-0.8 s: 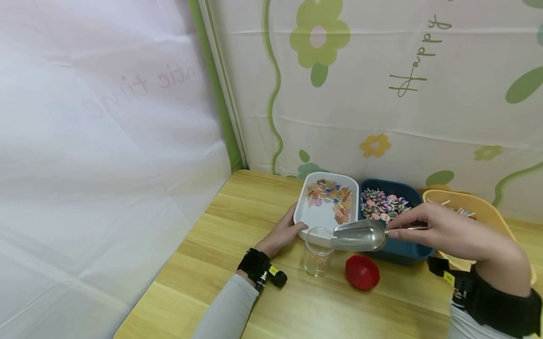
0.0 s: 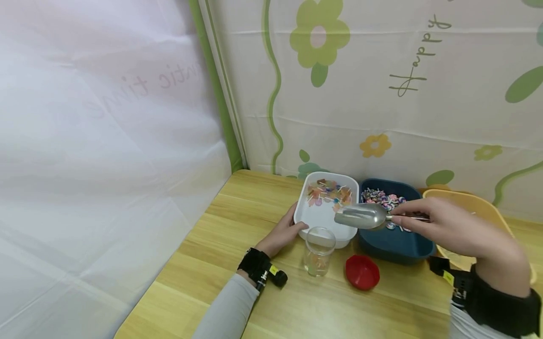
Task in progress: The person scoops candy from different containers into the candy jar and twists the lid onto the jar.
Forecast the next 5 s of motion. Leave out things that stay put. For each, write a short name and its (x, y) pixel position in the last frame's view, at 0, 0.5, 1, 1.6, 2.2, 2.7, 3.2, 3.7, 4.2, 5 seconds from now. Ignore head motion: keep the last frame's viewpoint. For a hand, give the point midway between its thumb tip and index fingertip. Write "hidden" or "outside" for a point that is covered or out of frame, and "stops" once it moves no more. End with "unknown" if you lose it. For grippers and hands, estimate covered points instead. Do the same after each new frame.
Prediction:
metal scoop: (363, 217) (352, 223) (343, 226) (340, 213) (330, 202) (324, 202) (324, 200) (321, 208) (321, 209) (323, 204)
right hand: (394, 222) (366, 225) (353, 228) (352, 215) (342, 215) (337, 215) (337, 212) (337, 213) (340, 212) (345, 210)

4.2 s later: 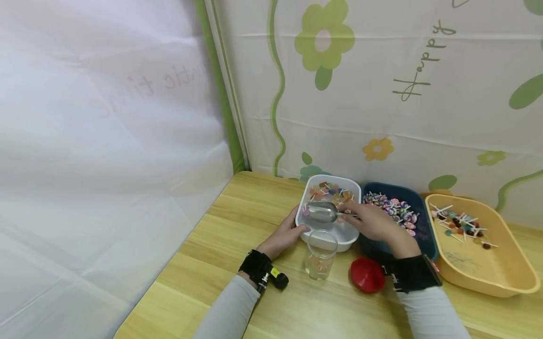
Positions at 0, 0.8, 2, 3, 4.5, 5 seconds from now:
metal scoop: (323, 212) (325, 207) (360, 204) (367, 244) (346, 231) (342, 226)
pink lollipop: (306, 211) (306, 204) (368, 211) (337, 248) hidden hidden
right hand: (342, 215) (347, 213) (398, 212) (402, 242) (357, 230) (355, 222)

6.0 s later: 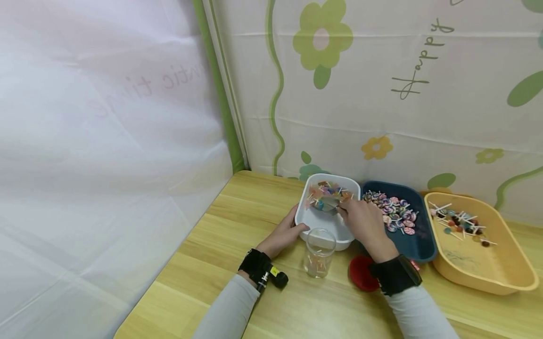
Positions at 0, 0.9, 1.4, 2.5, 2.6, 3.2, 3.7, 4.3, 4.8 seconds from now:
metal scoop: (330, 202) (326, 203) (332, 200) (355, 187) (358, 191) (363, 222) (362, 236) (362, 230) (357, 220)
blue lollipop: hidden (313, 202) (318, 198) (364, 194) (365, 202) (374, 226) (343, 239) hidden hidden
right hand: (342, 212) (342, 208) (351, 205) (390, 199) (394, 203) (400, 225) (392, 238) (393, 233) (374, 225)

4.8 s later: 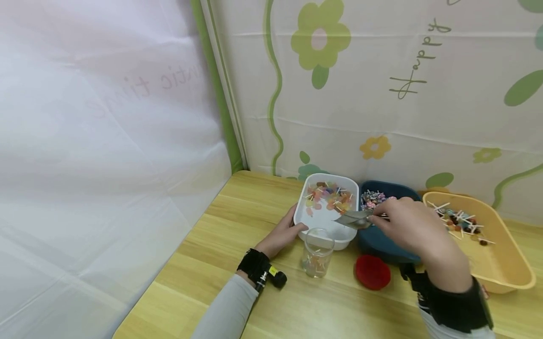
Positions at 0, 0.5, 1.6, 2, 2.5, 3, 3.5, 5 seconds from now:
metal scoop: (355, 219) (343, 215) (331, 204) (323, 210) (322, 208) (322, 204) (323, 202) (356, 175)
orange lollipop: hidden hidden hidden hidden (307, 205) (306, 200) (307, 198) (361, 183)
right hand: (372, 224) (356, 217) (344, 216) (336, 218) (339, 216) (342, 214) (344, 212) (385, 193)

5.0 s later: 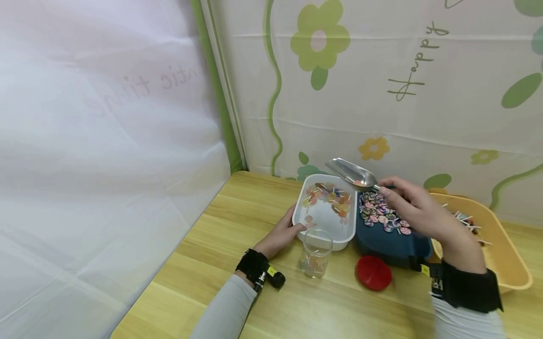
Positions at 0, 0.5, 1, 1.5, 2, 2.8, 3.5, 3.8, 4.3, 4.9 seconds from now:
metal scoop: (355, 175) (362, 189) (361, 224) (361, 238) (361, 238) (361, 215) (340, 221) (329, 222) (317, 222) (317, 219)
orange lollipop: (360, 184) (370, 198) (370, 231) (358, 244) hidden hidden hidden hidden hidden hidden
right hand: (383, 193) (400, 203) (398, 227) (394, 240) (394, 240) (388, 221) (355, 224) (343, 225) (334, 226) (337, 222)

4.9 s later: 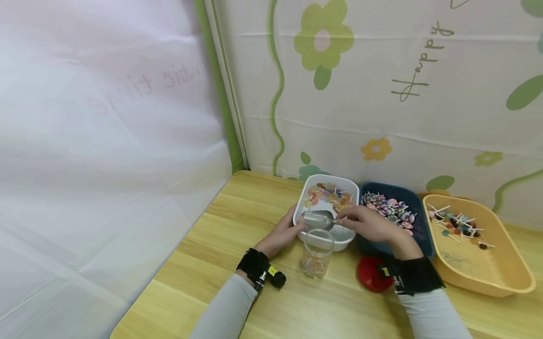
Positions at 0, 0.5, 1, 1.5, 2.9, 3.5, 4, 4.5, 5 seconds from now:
metal scoop: (319, 219) (321, 213) (325, 199) (346, 182) (357, 238) (358, 235) (346, 214) (320, 215) (319, 214)
peach lollipop: hidden hidden (312, 197) (353, 189) (343, 243) hidden hidden hidden hidden
right hand: (339, 223) (343, 219) (349, 210) (378, 198) (392, 240) (393, 236) (370, 218) (336, 220) (337, 217)

